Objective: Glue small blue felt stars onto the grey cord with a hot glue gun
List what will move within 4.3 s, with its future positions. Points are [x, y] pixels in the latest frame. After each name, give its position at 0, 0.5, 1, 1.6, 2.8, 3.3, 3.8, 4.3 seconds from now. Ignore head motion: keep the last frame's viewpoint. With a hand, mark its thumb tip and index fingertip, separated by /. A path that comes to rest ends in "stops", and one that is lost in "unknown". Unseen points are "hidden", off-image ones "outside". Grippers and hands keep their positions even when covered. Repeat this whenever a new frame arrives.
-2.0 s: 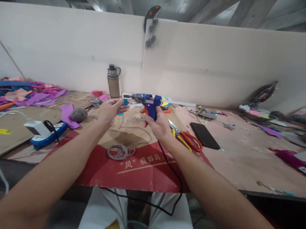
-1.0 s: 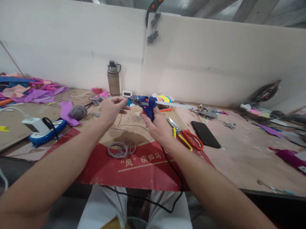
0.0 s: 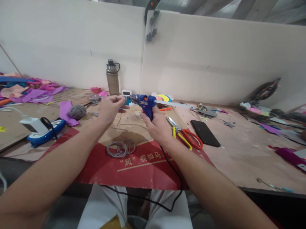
blue hot glue gun: [146, 102] [146, 102] [147, 103] [154, 100] [163, 120] stops
small blue felt star: [128, 101] [128, 101] [128, 101] [127, 101] [138, 108] [138, 109] stops
left hand: [127, 98]/[127, 101] [128, 98]/[127, 101] [127, 98]/[126, 100] [126, 98]/[126, 101] [135, 108]/[136, 107] [137, 107]/[137, 109] [139, 108]/[139, 109] [138, 109]/[138, 110]
right hand: [142, 113]/[143, 102] [143, 113]/[142, 102] [143, 113]/[142, 101] [149, 107]/[148, 105] [140, 109]/[142, 110] [141, 108]/[141, 113] stops

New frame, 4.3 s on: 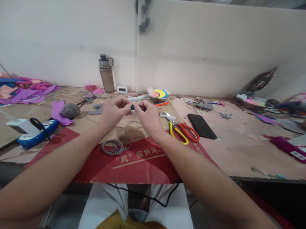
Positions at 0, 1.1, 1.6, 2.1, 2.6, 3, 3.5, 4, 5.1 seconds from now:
blue hot glue gun: [156, 115] [156, 115] [156, 115] [150, 114] [149, 94] [139, 97] stops
small blue felt star: [132, 107] [126, 101] [107, 91] [109, 91] [116, 96] [120, 98] stops
left hand: [132, 105]/[132, 107] [124, 98]/[121, 99] [106, 91]/[101, 91] [107, 89]/[103, 91] [113, 94]/[111, 95] [119, 96]/[117, 97] stops
right hand: [135, 105]/[137, 111] [128, 118]/[126, 123] [122, 125]/[124, 130] [151, 118]/[154, 120] [145, 104]/[146, 100] [137, 109]/[136, 100] [137, 110]/[136, 98] [138, 110]/[137, 100] [138, 110]/[136, 95]

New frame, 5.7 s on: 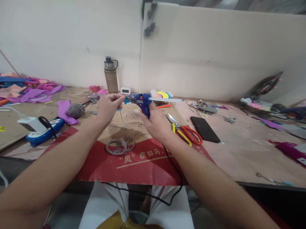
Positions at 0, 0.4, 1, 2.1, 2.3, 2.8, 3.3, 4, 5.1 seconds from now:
blue hot glue gun: [143, 101] [147, 99] [146, 99] [150, 98] [151, 98] [149, 99] [154, 97] [156, 114] hidden
small blue felt star: [127, 101] [125, 99] [128, 101] [127, 99] [127, 100] [129, 100] [127, 102] [134, 104] [137, 104]
left hand: [125, 97]/[125, 99] [123, 97]/[122, 99] [125, 98]/[125, 100] [124, 97]/[122, 99] [125, 97]/[123, 98] [126, 97]/[125, 100] [126, 99]/[126, 101] [130, 104]/[132, 103] [135, 103]/[134, 104]
right hand: [142, 112]/[140, 102] [143, 111]/[142, 100] [143, 111]/[142, 100] [144, 108]/[145, 105] [144, 108]/[146, 106] [144, 109]/[144, 106] [150, 107]/[148, 103] [133, 105]/[140, 103] [138, 104]/[139, 108]

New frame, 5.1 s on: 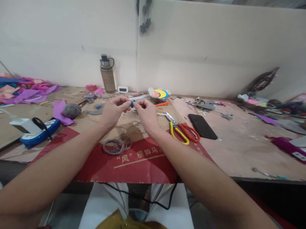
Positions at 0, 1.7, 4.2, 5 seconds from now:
small blue felt star: [133, 102] [134, 105] [119, 95] [122, 97]
left hand: [131, 102]/[130, 103] [134, 103]/[131, 104] [118, 93]/[116, 95] [121, 94]/[119, 96]
right hand: [134, 102]/[136, 107] [135, 104]/[135, 106] [139, 106]/[138, 100] [138, 109]/[137, 98]

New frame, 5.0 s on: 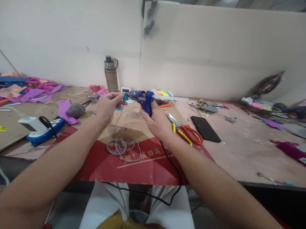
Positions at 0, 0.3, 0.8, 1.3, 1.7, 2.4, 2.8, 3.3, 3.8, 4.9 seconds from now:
blue hot glue gun: [145, 98] [145, 98] [146, 97] [148, 96] [154, 102] [159, 116] [159, 116] hidden hidden hidden
small blue felt star: [126, 97] [126, 97] [127, 97] [127, 97] [129, 98] [136, 103] [136, 103] [135, 107] [136, 109] [136, 112]
left hand: [125, 94]/[123, 97] [125, 95]/[124, 97] [125, 95]/[123, 97] [126, 96]/[125, 97] [127, 97]/[126, 97] [134, 103]/[134, 103] [136, 102]/[134, 103] [135, 105]/[133, 106] [134, 108]/[134, 109] [137, 110]/[138, 111]
right hand: [142, 109]/[140, 99] [142, 109]/[141, 97] [143, 109]/[142, 95] [144, 108]/[143, 98] [149, 107]/[147, 107] [133, 107]/[140, 105] [137, 106]/[137, 107] [137, 106]/[138, 107] [138, 106]/[138, 107] [139, 109]/[139, 110]

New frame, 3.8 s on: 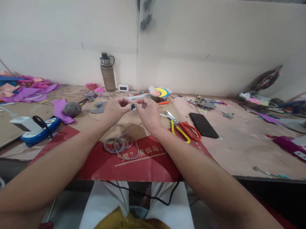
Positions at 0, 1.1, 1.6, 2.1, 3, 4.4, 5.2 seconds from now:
blue hot glue gun: hidden hidden hidden hidden [147, 113] [143, 96] [143, 96]
small blue felt star: [133, 106] [133, 109] [132, 108] [125, 101] [112, 90] [124, 97] [124, 98]
right hand: [135, 103]/[135, 105] [136, 106]/[136, 108] [135, 105]/[135, 106] [134, 103]/[131, 109] [146, 117]/[153, 118] [139, 107]/[138, 98] [138, 108]/[139, 99]

